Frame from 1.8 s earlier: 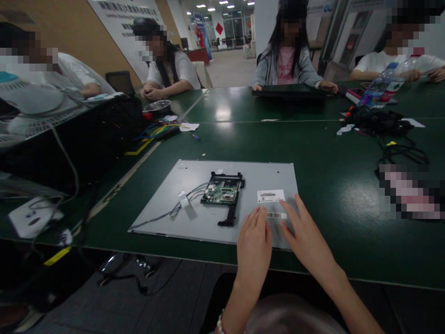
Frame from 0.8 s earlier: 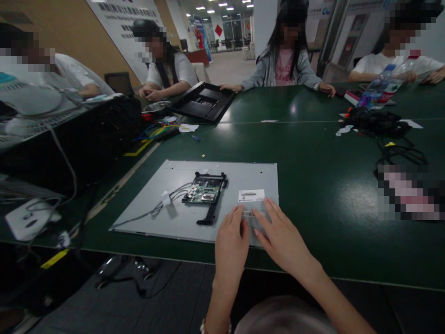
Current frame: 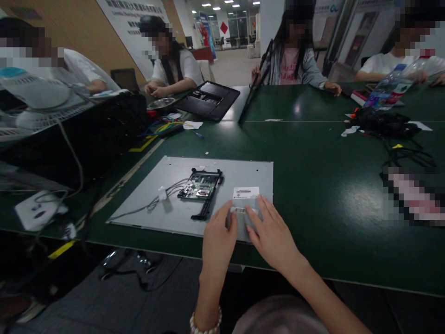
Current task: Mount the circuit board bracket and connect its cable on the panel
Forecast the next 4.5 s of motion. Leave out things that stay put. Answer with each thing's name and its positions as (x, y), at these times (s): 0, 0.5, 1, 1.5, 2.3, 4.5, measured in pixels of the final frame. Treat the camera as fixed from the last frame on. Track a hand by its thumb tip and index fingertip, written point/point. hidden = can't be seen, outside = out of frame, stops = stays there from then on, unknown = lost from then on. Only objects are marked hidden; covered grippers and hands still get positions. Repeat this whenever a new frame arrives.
silver display panel: (201, 197) (192, 205) (192, 205) (192, 205) (192, 205) (194, 212)
circuit board in black bracket with cables: (200, 186) (192, 191) (113, 170) (154, 195) (140, 212) (140, 212)
long white tape strip: (163, 193) (163, 193) hidden hidden (105, 194) hidden
left hand: (234, 214)/(233, 203) (203, 210)/(193, 216) (121, 190)/(115, 195) (176, 212)/(167, 218) (102, 206)/(103, 203) (110, 200)/(114, 194)
right hand: (251, 228)/(247, 209) (245, 234)/(242, 214) (245, 244)/(240, 220) (242, 245)/(236, 221) (240, 243)/(235, 219) (247, 253)/(243, 228)

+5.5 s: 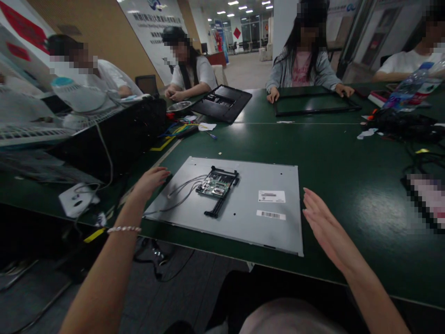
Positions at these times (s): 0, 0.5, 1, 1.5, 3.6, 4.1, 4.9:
silver display panel: (231, 200) (232, 200) (234, 200) (245, 204) (287, 211) (290, 211) (290, 211)
circuit board in black bracket with cables: (218, 185) (218, 185) (218, 185) (218, 185) (218, 185) (218, 185) (269, 194)
left hand: (169, 173)/(169, 169) (171, 172)/(176, 171) (172, 172)/(176, 171) (178, 174)/(184, 169) (210, 183)/(212, 175) (240, 209)/(251, 179) (252, 209)/(262, 187)
right hand: (308, 210)/(307, 189) (323, 200)/(314, 188) (331, 202)/(318, 189) (350, 208)/(335, 192) (385, 225)/(395, 206) (297, 226)/(303, 200) (284, 212)/(283, 201)

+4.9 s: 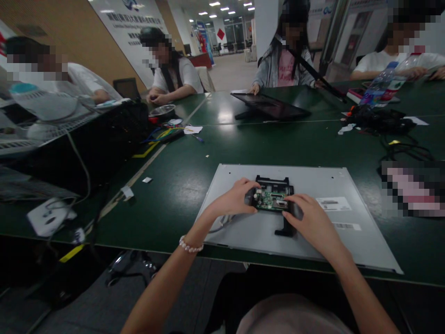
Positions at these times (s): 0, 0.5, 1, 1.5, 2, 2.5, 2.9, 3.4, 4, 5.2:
silver display panel: (288, 211) (288, 211) (288, 211) (288, 211) (290, 202) (292, 202) (292, 202) (292, 202) (296, 209) (296, 209)
circuit board in black bracket with cables: (272, 196) (280, 199) (281, 197) (283, 189) (283, 189) (283, 189) (283, 189) (283, 189) (285, 198) (285, 198)
left hand: (254, 212)/(262, 189) (265, 215)/(270, 192) (267, 212)/(271, 188) (220, 176)/(219, 169) (225, 179)/(224, 172) (234, 182)/(230, 173) (235, 185)/(229, 174) (235, 186)/(230, 174) (166, 173)/(159, 170) (175, 157)/(174, 167)
right hand: (286, 212)/(284, 201) (297, 213)/(293, 202) (298, 210)/(295, 201) (358, 198)/(359, 186) (357, 200)/(358, 188) (306, 201)/(302, 188) (298, 199)/(294, 191) (298, 198)/(295, 193) (300, 206)/(299, 193) (309, 202)/(308, 187)

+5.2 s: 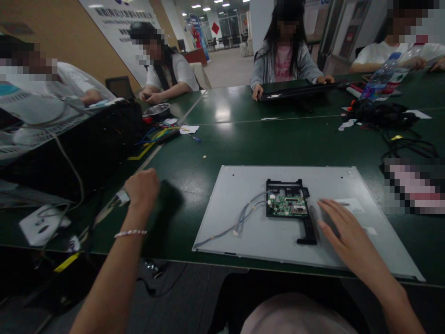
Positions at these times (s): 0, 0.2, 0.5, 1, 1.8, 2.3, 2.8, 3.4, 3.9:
long white tape strip: (123, 197) (123, 197) (123, 197) (123, 197) (123, 197) (123, 197) (118, 202) (115, 206) (174, 198)
small white tape piece: hidden (202, 163) (279, 173) (286, 176) (282, 178) (274, 181) stops
left hand: (159, 170)/(159, 181) (201, 169)/(199, 176) (279, 180)/(277, 184) (291, 177)/(291, 180) (285, 182)/(284, 184) (266, 180)/(268, 174) (128, 206)/(119, 197) (113, 215)/(108, 210) (154, 222)/(159, 212)
right hand: (321, 226)/(319, 205) (316, 231)/(314, 206) (324, 234)/(318, 206) (328, 226)/(320, 201) (317, 230)/(310, 205) (319, 232)/(316, 203) (305, 235)/(303, 209) (312, 250)/(308, 221) (307, 247)/(304, 221)

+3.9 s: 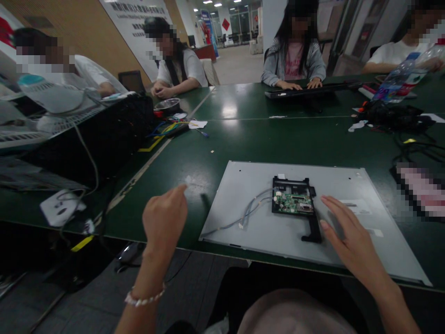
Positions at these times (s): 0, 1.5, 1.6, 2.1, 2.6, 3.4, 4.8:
silver display panel: (305, 212) (305, 212) (305, 212) (305, 212) (305, 212) (305, 212) (313, 203)
long white tape strip: (190, 183) (251, 213) (252, 213) (255, 202) (259, 197) (274, 209) (308, 196)
left hand: (182, 195)/(186, 188) (244, 229)/(254, 211) (244, 230)/(256, 213) (256, 215)/(260, 205) (258, 206)/(258, 194) (269, 217)/(265, 200) (303, 237)/(308, 226)
right hand: (324, 224)/(322, 200) (264, 230)/(254, 226) (264, 230)/(254, 227) (259, 254)/(257, 223) (259, 258)/(260, 217) (280, 261)/(272, 232) (425, 214)/(419, 199)

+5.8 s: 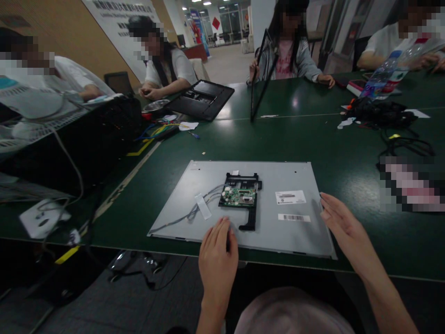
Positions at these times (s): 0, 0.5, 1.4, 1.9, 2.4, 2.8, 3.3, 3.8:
silver display panel: (249, 203) (237, 203) (220, 200) (214, 200) (203, 201) stops
circuit board in black bracket with cables: (239, 192) (239, 192) (239, 192) (239, 192) (217, 191) (185, 192) (120, 181) (164, 193)
left hand: (231, 234)/(232, 222) (223, 232)/(222, 221) (208, 228)/(205, 217) (201, 227)/(199, 216) (229, 215)/(217, 214) (195, 206)/(186, 212) (132, 195)/(123, 203) (175, 207)/(167, 213)
right hand: (323, 214)/(322, 196) (306, 219)/(305, 197) (284, 223)/(280, 201) (275, 228)/(271, 205) (274, 229)/(270, 207) (257, 232)/(252, 211) (237, 235)/(235, 215) (229, 235)/(226, 216)

